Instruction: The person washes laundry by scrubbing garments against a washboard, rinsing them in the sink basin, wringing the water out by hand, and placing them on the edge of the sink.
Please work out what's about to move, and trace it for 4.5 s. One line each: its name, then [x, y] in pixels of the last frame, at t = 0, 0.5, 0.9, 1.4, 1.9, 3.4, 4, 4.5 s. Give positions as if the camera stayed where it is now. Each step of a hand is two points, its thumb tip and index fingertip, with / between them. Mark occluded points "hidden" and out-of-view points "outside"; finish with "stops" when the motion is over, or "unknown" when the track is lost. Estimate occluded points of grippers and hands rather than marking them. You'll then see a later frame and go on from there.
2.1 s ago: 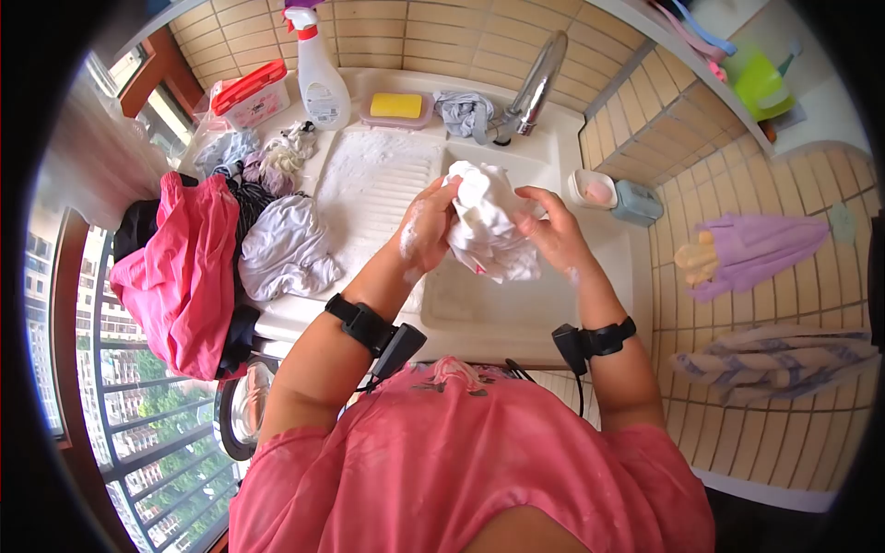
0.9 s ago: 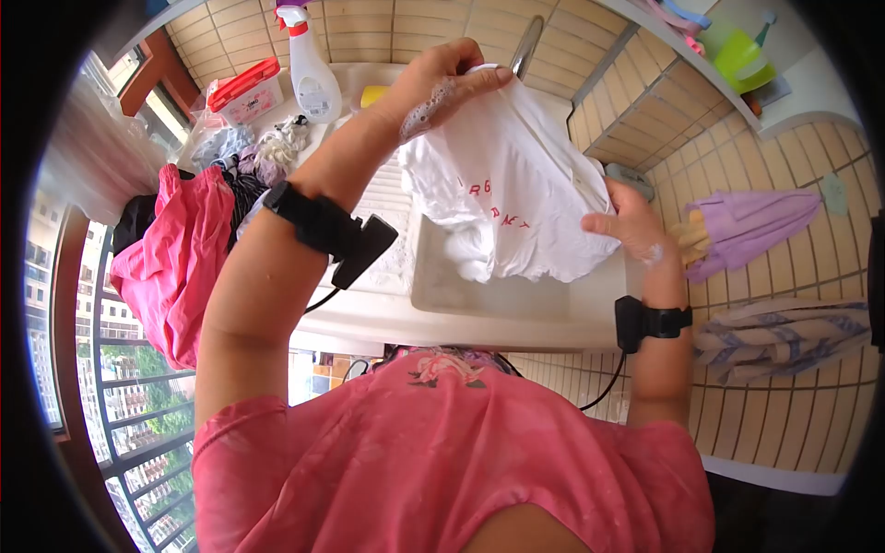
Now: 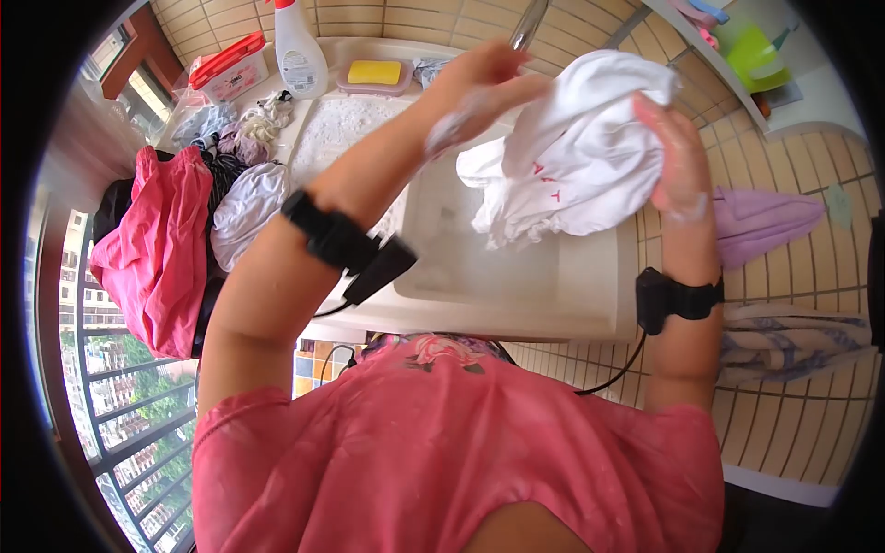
white shirt with red lettering: [578, 152] [607, 177] [592, 179] [542, 196] [539, 184] [452, 223] [475, 227] [501, 208]
left hand: [539, 79]/[525, 66] [506, 216]/[517, 236] [411, 153]/[425, 158] [372, 131]/[386, 134] [384, 111]/[396, 108] [447, 189]/[461, 201] [452, 215]/[444, 191] [497, 184]/[487, 174]
right hand: [641, 100]/[613, 89] [698, 97]/[647, 82] [733, 149]/[694, 136] [730, 166]/[696, 158] [683, 137]/[644, 126] [453, 192]/[453, 193] [465, 197]/[464, 195] [527, 179]/[515, 170]

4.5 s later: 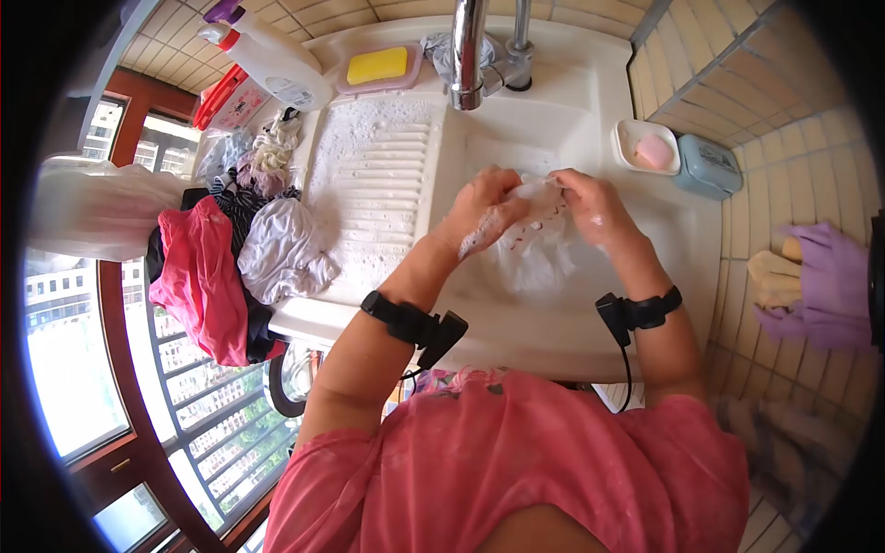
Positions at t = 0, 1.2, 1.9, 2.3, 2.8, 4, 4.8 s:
white shirt with red lettering: [532, 235] [386, 182] [398, 227] [398, 229] [397, 233] [407, 174] [515, 238]
left hand: [523, 208]/[514, 189] [370, 147]/[368, 145] [390, 213]/[389, 208] [391, 211]/[389, 205] [391, 214]/[388, 212] [403, 141]/[397, 131] [459, 184]/[465, 194]
right hand: [570, 191]/[554, 179] [385, 146]/[385, 138] [393, 210]/[390, 196] [399, 202]/[391, 189] [391, 208]/[393, 199] [409, 126]/[410, 118] [557, 228]/[559, 227]

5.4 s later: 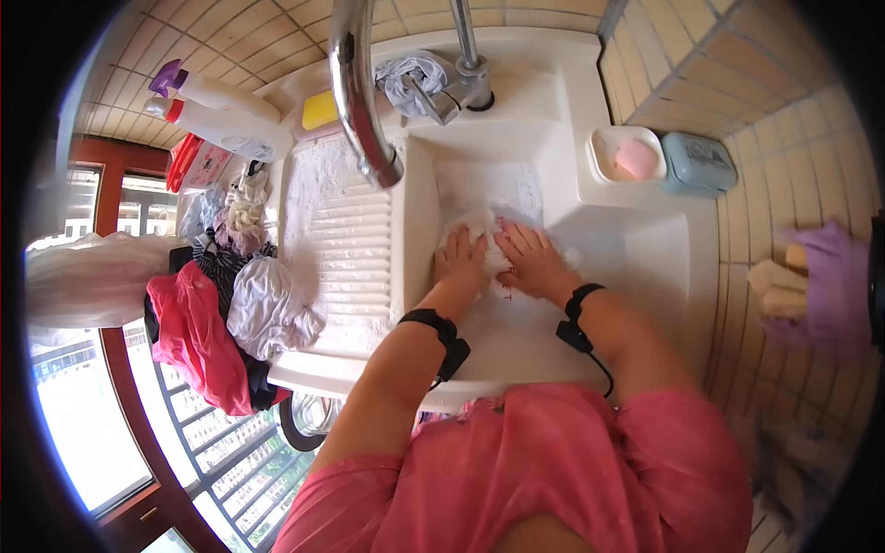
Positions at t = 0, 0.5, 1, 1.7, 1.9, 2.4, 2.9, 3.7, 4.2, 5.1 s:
white shirt with red lettering: [491, 253] [485, 252] [461, 256] [482, 266] [469, 252] [488, 236] [505, 271] [496, 256] [488, 252] [498, 266]
left hand: [484, 276]/[479, 237] [479, 247]/[453, 232] [463, 228]/[471, 236] [477, 260]/[453, 250] [460, 232]/[482, 236] [449, 200]/[462, 210] [510, 275]/[501, 269] [477, 286]/[481, 262] [466, 235]/[469, 250] [479, 233]/[481, 240]
right hand: [503, 278]/[499, 236] [513, 251]/[514, 225] [463, 270]/[459, 249] [515, 265]/[505, 246] [487, 264]/[470, 249] [522, 209]/[500, 201] [486, 258]/[474, 260] [511, 277]/[498, 250] [499, 258]/[477, 237] [489, 227]/[483, 237]

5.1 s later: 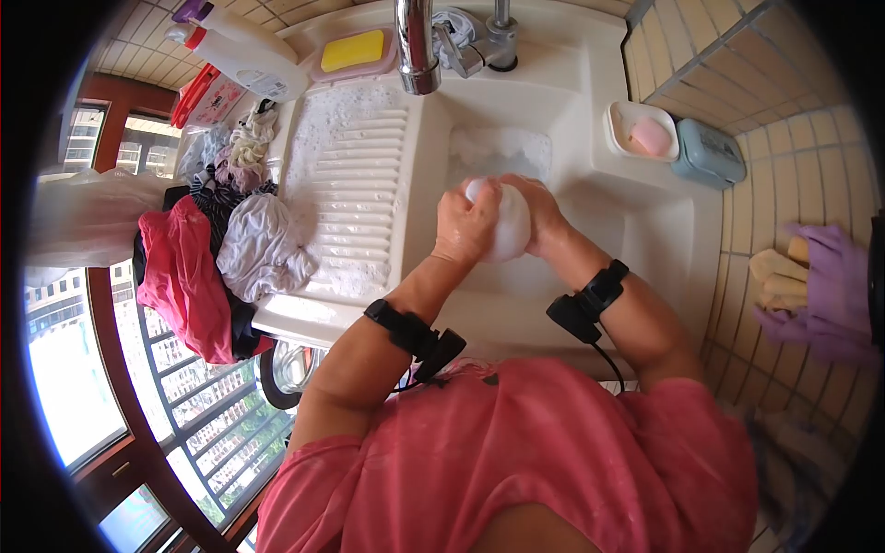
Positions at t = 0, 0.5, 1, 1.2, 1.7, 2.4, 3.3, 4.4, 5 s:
white shirt with red lettering: [506, 218] [507, 232] [495, 267] [486, 275] [495, 275] [510, 304] [476, 307] [481, 307] [517, 262]
left hand: [492, 181]/[491, 191] [486, 224]/[466, 197] [507, 241]/[512, 228] [476, 293]/[508, 221] [426, 237]/[446, 210] [492, 269]/[506, 253] [504, 223]/[502, 180] [486, 267]/[485, 248] [474, 249]/[474, 232]
right hand: [501, 179]/[494, 189] [541, 196]/[525, 209] [505, 273]/[506, 229] [533, 259]/[522, 242] [567, 278]/[575, 244] [571, 302]/[575, 265] [494, 197]/[493, 168] [492, 299]/[486, 263] [555, 211]/[534, 196]

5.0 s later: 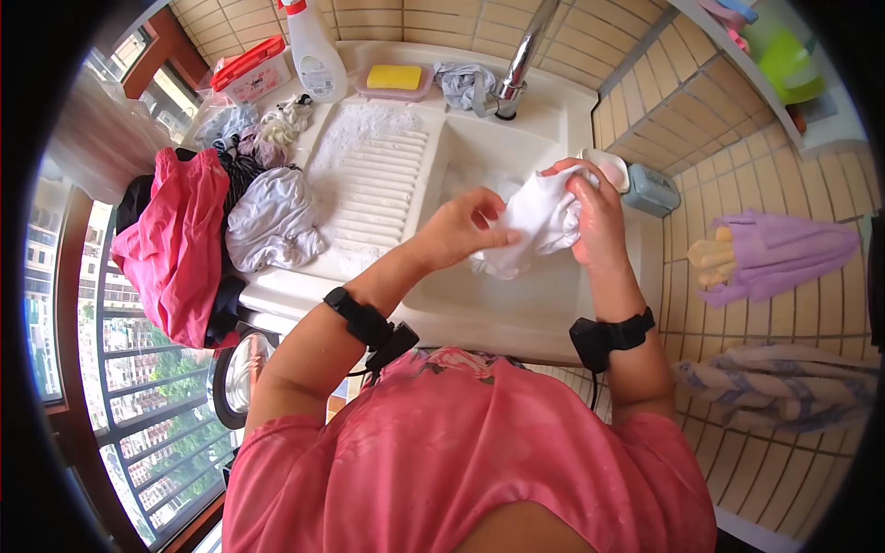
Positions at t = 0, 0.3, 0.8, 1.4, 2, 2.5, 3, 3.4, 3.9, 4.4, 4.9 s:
white shirt with red lettering: [536, 221] [518, 225] [516, 213] [475, 217] [497, 226] [491, 207] [507, 246] [479, 247] [481, 255] [487, 255] [478, 251]
left hand: [501, 217]/[498, 210] [489, 185]/[494, 196] [471, 176]/[473, 188] [486, 167]/[497, 179] [489, 160]/[502, 179] [466, 151]/[482, 169] [512, 195]/[520, 215] [464, 212]/[449, 207] [479, 206]/[489, 213] [484, 216]/[481, 211] [459, 218]/[453, 214]
right hand: [569, 179]/[559, 168] [556, 193]/[552, 190] [577, 167]/[569, 173] [472, 186]/[474, 177] [527, 197]/[526, 201] [515, 200]/[518, 194] [523, 186]/[527, 185] [497, 214]/[503, 213] [475, 199]/[476, 195] [476, 192]/[478, 186] [482, 211]/[486, 204]

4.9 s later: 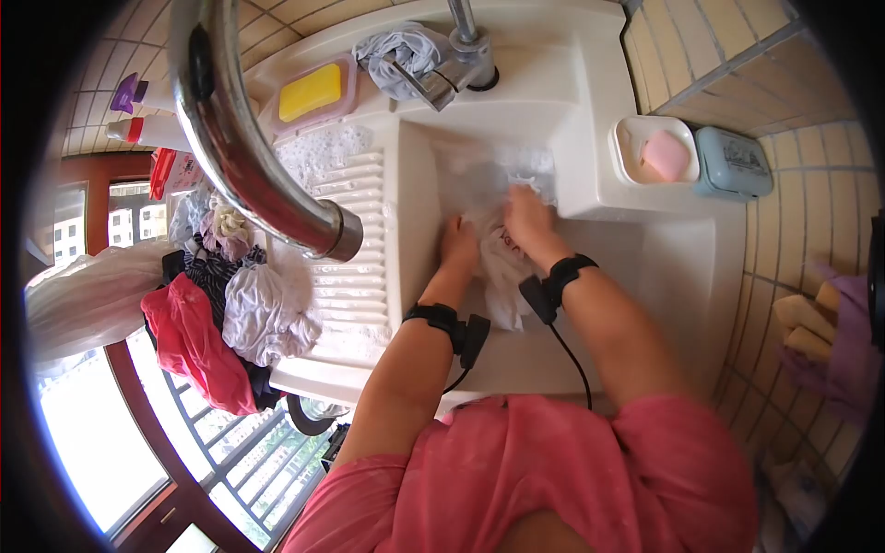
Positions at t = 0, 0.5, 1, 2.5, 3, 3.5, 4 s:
white shirt with red lettering: [501, 263] [504, 287] [500, 254] [482, 248] [480, 247] [395, 264] [330, 262]
left hand: [469, 222]/[464, 213] [462, 191]/[495, 188] [478, 206]/[489, 215] [506, 254]/[478, 212] [460, 246]/[450, 204] [356, 313]/[355, 235] [322, 265]/[312, 250]
right hand: [494, 213]/[499, 201] [468, 223]/[463, 213] [505, 177]/[511, 171] [461, 240]/[462, 239] [514, 203]/[485, 209] [422, 199]/[430, 191] [309, 261]/[325, 256]

